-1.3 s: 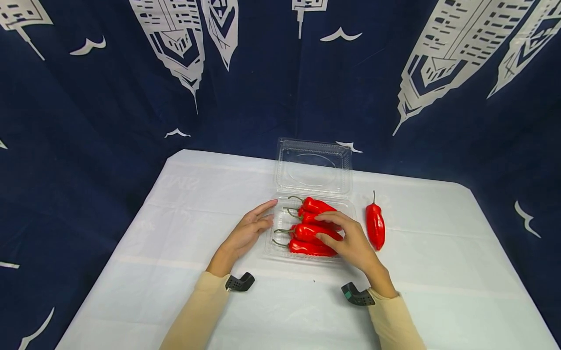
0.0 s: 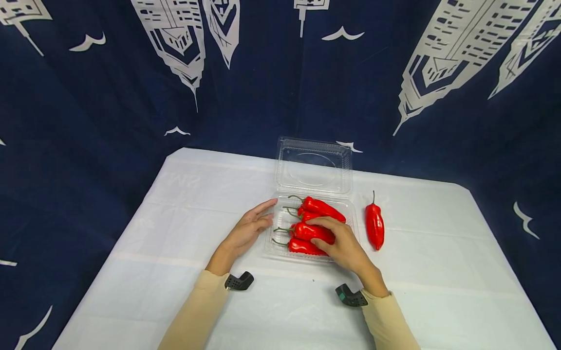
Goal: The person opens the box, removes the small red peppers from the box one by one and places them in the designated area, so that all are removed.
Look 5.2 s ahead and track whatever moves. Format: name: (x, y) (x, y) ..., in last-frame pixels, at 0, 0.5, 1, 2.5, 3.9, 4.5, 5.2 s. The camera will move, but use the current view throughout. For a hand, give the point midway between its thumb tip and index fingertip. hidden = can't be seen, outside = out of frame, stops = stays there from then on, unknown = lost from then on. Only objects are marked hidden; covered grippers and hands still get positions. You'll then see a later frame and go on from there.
small red pepper: (314, 233) (323, 227) (345, 216) (398, 220) (393, 229) stops
right hand: (315, 233) (324, 226) (346, 214) (406, 208) (401, 217) (399, 217) (408, 209)

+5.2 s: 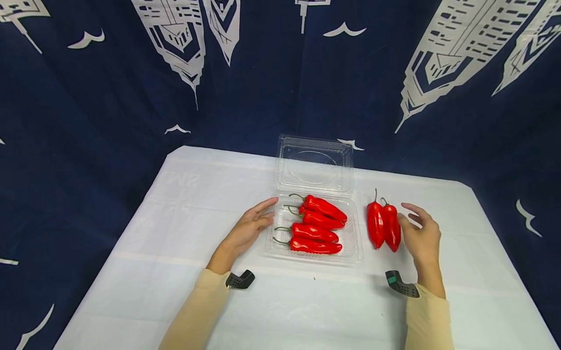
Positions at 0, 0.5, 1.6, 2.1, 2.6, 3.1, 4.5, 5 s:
small red pepper: (325, 208) (325, 208) (325, 208) (323, 207) (323, 207) (323, 209) (354, 206) (375, 208)
right hand: (409, 208) (389, 200) (328, 206) (325, 207) (324, 207) (323, 210) (353, 203) (375, 204)

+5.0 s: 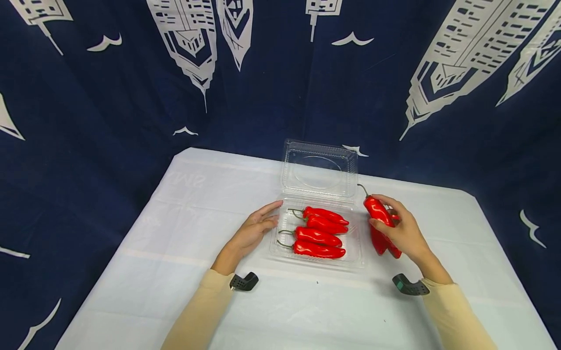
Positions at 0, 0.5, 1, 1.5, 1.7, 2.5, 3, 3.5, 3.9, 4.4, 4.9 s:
small red pepper: (380, 213) (397, 217) (410, 224) (415, 229) (414, 231) (411, 235) stops
right hand: (379, 209) (398, 210) (411, 212) (417, 217) (416, 218) (415, 220) (415, 219) (419, 214) (399, 208) (373, 208) (346, 218)

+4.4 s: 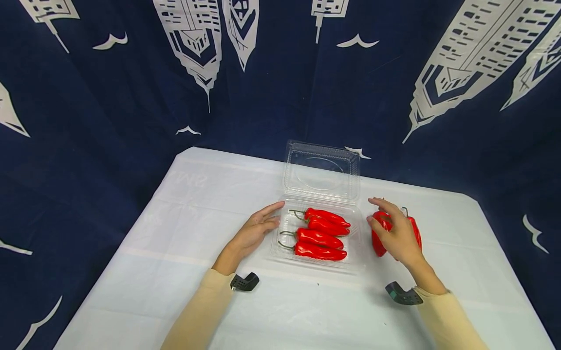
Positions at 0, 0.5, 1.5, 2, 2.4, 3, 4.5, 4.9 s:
small red pepper: (328, 227) (328, 227) (328, 227) (326, 226) (327, 227) (327, 228) (352, 219) (362, 228)
right hand: (375, 210) (348, 219) (331, 225) (329, 225) (330, 226) (329, 228) (356, 215) (365, 221)

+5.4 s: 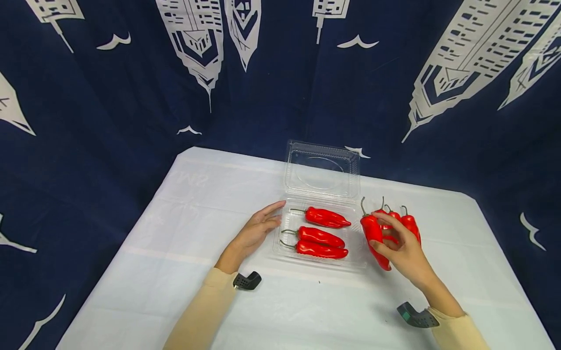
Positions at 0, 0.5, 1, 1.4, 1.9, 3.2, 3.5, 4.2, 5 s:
small red pepper: (375, 240) (387, 256) (389, 270) (389, 276) (386, 282) stops
right hand: (378, 228) (392, 241) (393, 254) (391, 260) (388, 266) (395, 257) (399, 248) (363, 235) (329, 236)

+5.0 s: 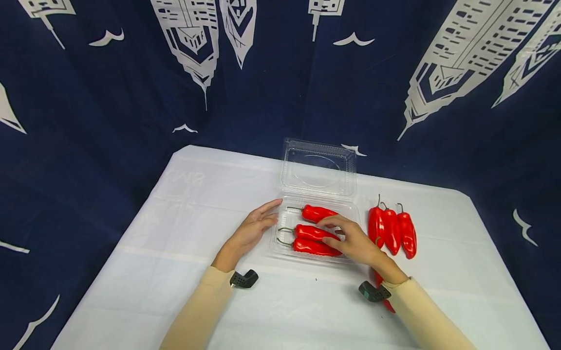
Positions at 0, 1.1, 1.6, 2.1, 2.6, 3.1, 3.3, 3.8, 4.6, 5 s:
small red pepper: (317, 234) (317, 233) (319, 231) (328, 229) (351, 233) (381, 247) (390, 252) (408, 269) (401, 276) (401, 276)
right hand: (326, 234) (319, 235) (321, 232) (333, 230) (355, 233) (386, 245) (396, 250) (414, 260) (408, 270) (407, 268)

